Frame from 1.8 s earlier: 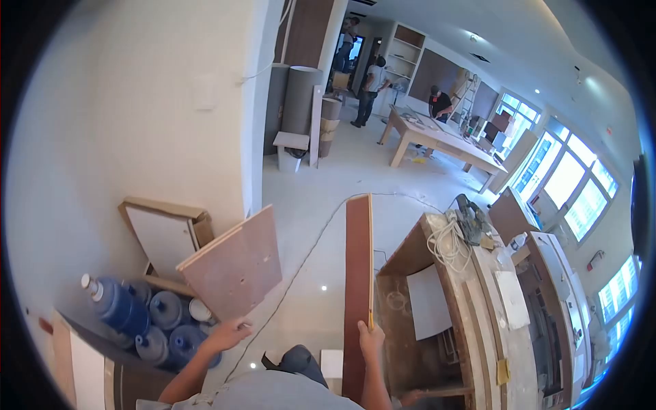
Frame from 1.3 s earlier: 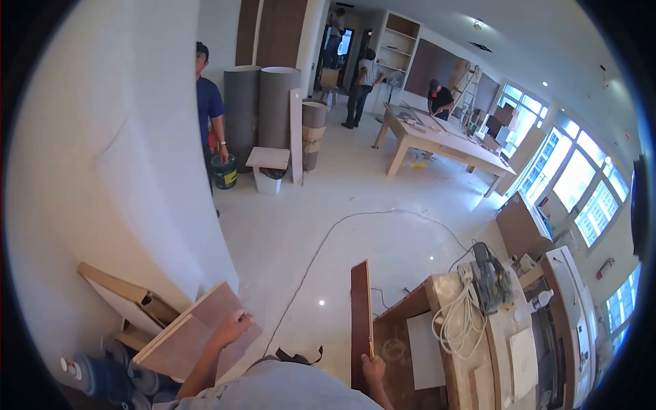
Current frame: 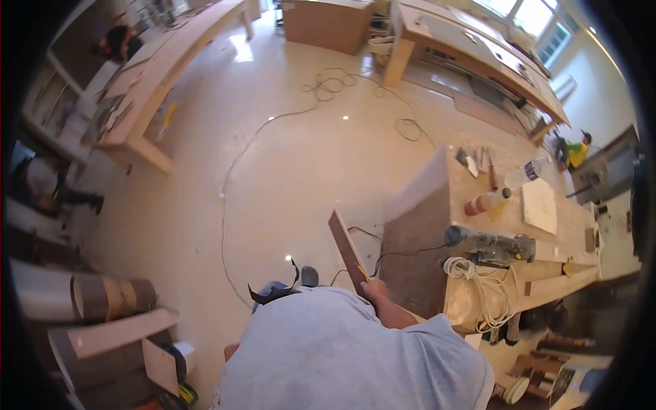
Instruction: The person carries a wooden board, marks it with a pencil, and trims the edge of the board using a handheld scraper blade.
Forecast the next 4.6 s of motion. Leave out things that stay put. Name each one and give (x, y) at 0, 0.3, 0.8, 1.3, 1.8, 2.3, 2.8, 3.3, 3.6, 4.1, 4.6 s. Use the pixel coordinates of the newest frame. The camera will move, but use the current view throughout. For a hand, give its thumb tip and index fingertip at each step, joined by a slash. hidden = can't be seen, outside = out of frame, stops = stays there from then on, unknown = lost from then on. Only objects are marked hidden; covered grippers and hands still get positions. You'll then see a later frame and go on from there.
long reddish-brown wooden board: (355, 263) (356, 222) (376, 177) (413, 155) (455, 140) (498, 151) (530, 154) (550, 157) (561, 159) (573, 163) (585, 176)
yellow pencil: (363, 274) (363, 237) (374, 191) (403, 164) (464, 160) (503, 158) (529, 158) (551, 159) (561, 160) (575, 165) (586, 178)
left hand: (231, 345)/(228, 345) (197, 292)/(195, 295) (266, 102)/(262, 102) (330, 86)/(328, 87) (419, 71)/(413, 72) (524, 83)/(524, 85) (541, 83)/(540, 84) (560, 98)/(559, 99) (564, 102)/(564, 102) (573, 103)/(572, 103) (585, 127)/(584, 128)
right hand: (362, 281)/(371, 284) (358, 243)/(366, 249) (368, 190)/(371, 202) (398, 160)/(395, 171) (445, 139)/(441, 147) (488, 147)/(484, 152) (528, 154)/(526, 159) (550, 157)/(549, 160) (561, 159)/(559, 161) (572, 161)/(572, 164) (585, 176)/(584, 178)

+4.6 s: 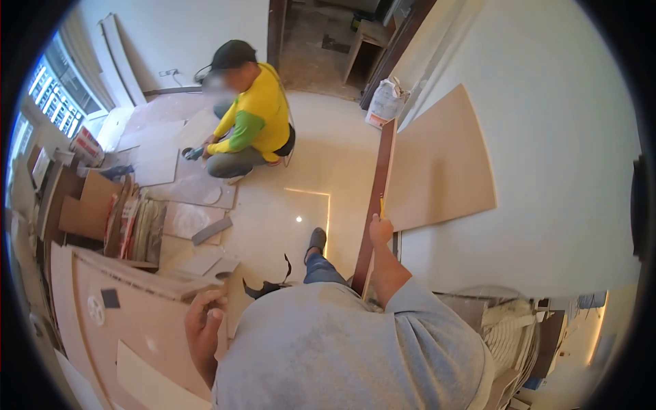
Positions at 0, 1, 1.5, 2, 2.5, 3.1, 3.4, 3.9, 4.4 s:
long reddish-brown wooden board: (376, 210) (388, 43) outside outside outside outside outside outside outside
yellow pencil: (382, 207) (401, 69) (377, 10) outside outside outside outside outside outside
left hand: (218, 307)/(218, 293) (353, 29)/(352, 31) (351, 0)/(348, 2) outside outside outside outside outside outside
right hand: (376, 212)/(379, 219) (394, 64)/(396, 69) (371, 7)/(373, 11) outside outside outside outside outside outside

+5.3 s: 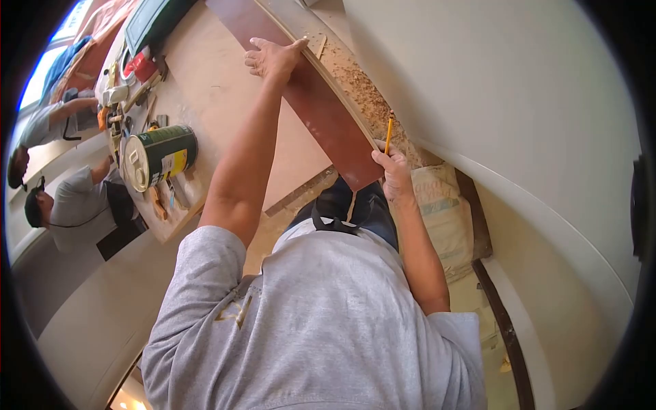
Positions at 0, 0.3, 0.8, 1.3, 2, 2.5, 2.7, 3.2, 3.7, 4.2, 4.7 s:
long reddish-brown wooden board: (308, 92) (306, 88) (307, 90) (306, 89) (287, 63) (288, 63) (287, 64) (288, 64) (287, 64) (290, 72) (298, 86)
left hand: (306, 41)/(249, 41) (305, 39)/(250, 40) (306, 40)/(251, 41) (307, 41)/(251, 41) (279, 15)/(230, 24) stops

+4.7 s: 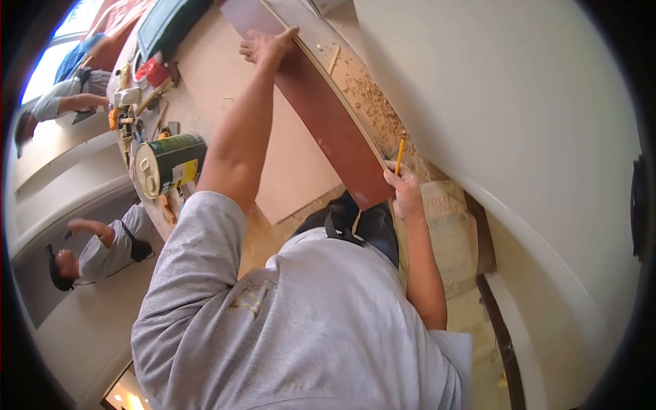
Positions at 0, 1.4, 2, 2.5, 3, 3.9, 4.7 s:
long reddish-brown wooden board: (316, 102) (312, 87) (310, 78) (310, 79) (312, 78) (300, 69) hidden
yellow pencil: (400, 156) (403, 155) (406, 150) (407, 150) (406, 151) outside outside
left hand: (296, 30)/(252, 35) (299, 29)/(253, 31) (302, 29)/(257, 28) (301, 30)/(256, 29) (303, 27)/(256, 29) (287, 30)/(264, 25) unknown
right hand: (386, 171)/(382, 161) (390, 169)/(385, 160) (392, 166)/(387, 158) (392, 166)/(386, 157) (392, 166)/(387, 157) outside outside

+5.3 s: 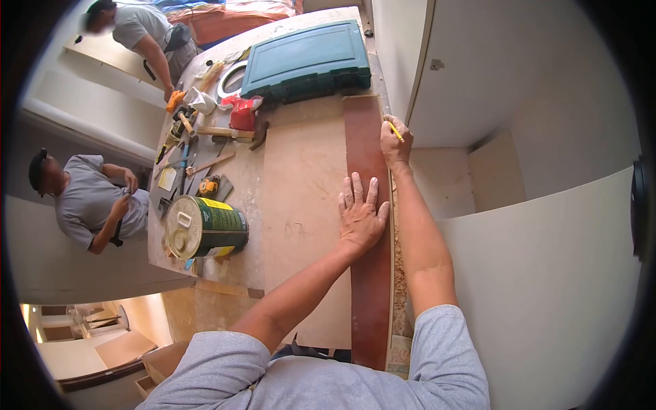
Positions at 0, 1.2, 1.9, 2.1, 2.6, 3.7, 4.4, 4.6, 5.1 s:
long reddish-brown wooden board: hidden (368, 247) (369, 260) (369, 258) (373, 270) (362, 345) outside outside hidden
yellow pencil: (396, 131) (405, 172) (407, 257) (407, 285) (403, 347) (355, 401) outside outside hidden
right hand: (388, 117)/(387, 112) (396, 160)/(393, 154) (399, 237)/(399, 227) (399, 265)/(400, 253) (397, 329)/(399, 319) (360, 386)/(368, 383) unknown

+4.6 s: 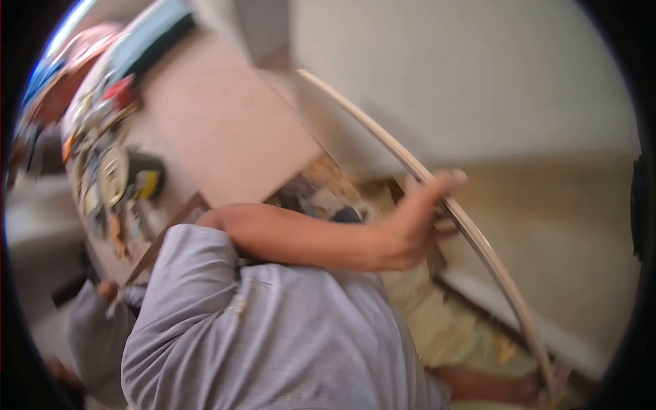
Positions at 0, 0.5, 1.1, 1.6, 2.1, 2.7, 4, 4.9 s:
long reddish-brown wooden board: (451, 208) (560, 265) (469, 237) (437, 228) (436, 228) (436, 228) hidden hidden
yellow pencil: (474, 226) (534, 246) hidden hidden (439, 213) (233, 169) (131, 139) (131, 139)
paintbrush with blue-marked handle: (135, 220) (135, 220) (135, 220) (135, 220) (135, 220) (135, 220) (135, 220) (137, 206)
left hand: (460, 175)/(456, 179) (431, 207)/(422, 223) unknown
right hand: (554, 381)/(562, 371) (525, 242)/(530, 241) unknown

